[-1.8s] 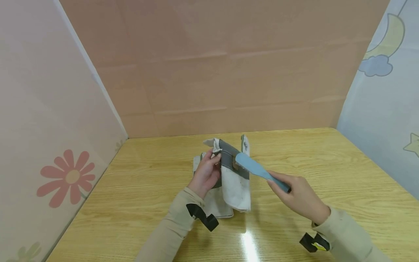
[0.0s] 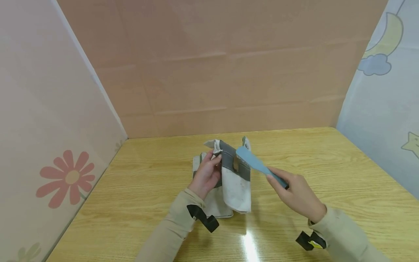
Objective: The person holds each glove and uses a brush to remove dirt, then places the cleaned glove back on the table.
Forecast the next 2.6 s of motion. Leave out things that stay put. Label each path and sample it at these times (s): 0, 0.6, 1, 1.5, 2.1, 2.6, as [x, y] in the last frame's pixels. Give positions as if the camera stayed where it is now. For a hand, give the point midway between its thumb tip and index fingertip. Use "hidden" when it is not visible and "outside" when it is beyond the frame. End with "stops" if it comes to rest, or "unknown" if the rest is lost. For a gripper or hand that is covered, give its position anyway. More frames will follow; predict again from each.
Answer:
light blue brush: [261, 167] [261, 170] [260, 168] [268, 174] [276, 183] [279, 181]
right hand: [271, 174] [272, 179] [271, 176] [279, 181] [286, 189] [289, 186]

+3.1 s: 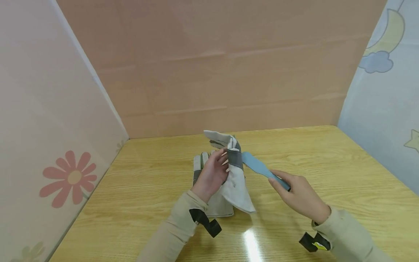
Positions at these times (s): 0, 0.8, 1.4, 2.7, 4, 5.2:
white and grey work glove: [235, 171] [244, 180] [250, 178] [246, 177] [244, 176] [242, 177]
light blue brush: [264, 170] [270, 180] [273, 177] [265, 167] [258, 167] [257, 169]
left hand: [231, 150] [241, 160] [241, 164] [236, 158] [235, 158] [231, 159]

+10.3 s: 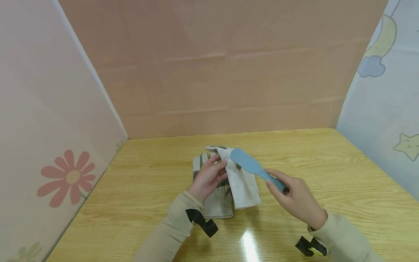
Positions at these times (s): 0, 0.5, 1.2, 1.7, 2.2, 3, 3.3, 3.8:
right hand: [270, 179] [275, 178] [273, 187] [271, 190] [275, 189] [277, 188] [273, 190] [277, 188]

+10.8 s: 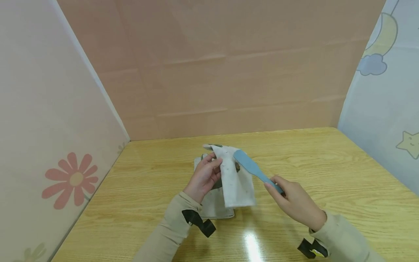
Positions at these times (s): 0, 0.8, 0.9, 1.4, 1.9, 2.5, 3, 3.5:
white and grey work glove: [235, 175] [235, 176] [234, 176] [236, 177] [234, 175] [233, 175] [231, 176] [244, 176]
light blue brush: [257, 171] [256, 171] [257, 172] [258, 168] [259, 172] [262, 171] [261, 177] [274, 167]
left hand: [225, 156] [225, 158] [225, 158] [226, 159] [223, 156] [222, 156] [221, 155] [236, 155]
right hand: [272, 191] [271, 191] [271, 192] [272, 189] [273, 192] [276, 191] [276, 196] [286, 185]

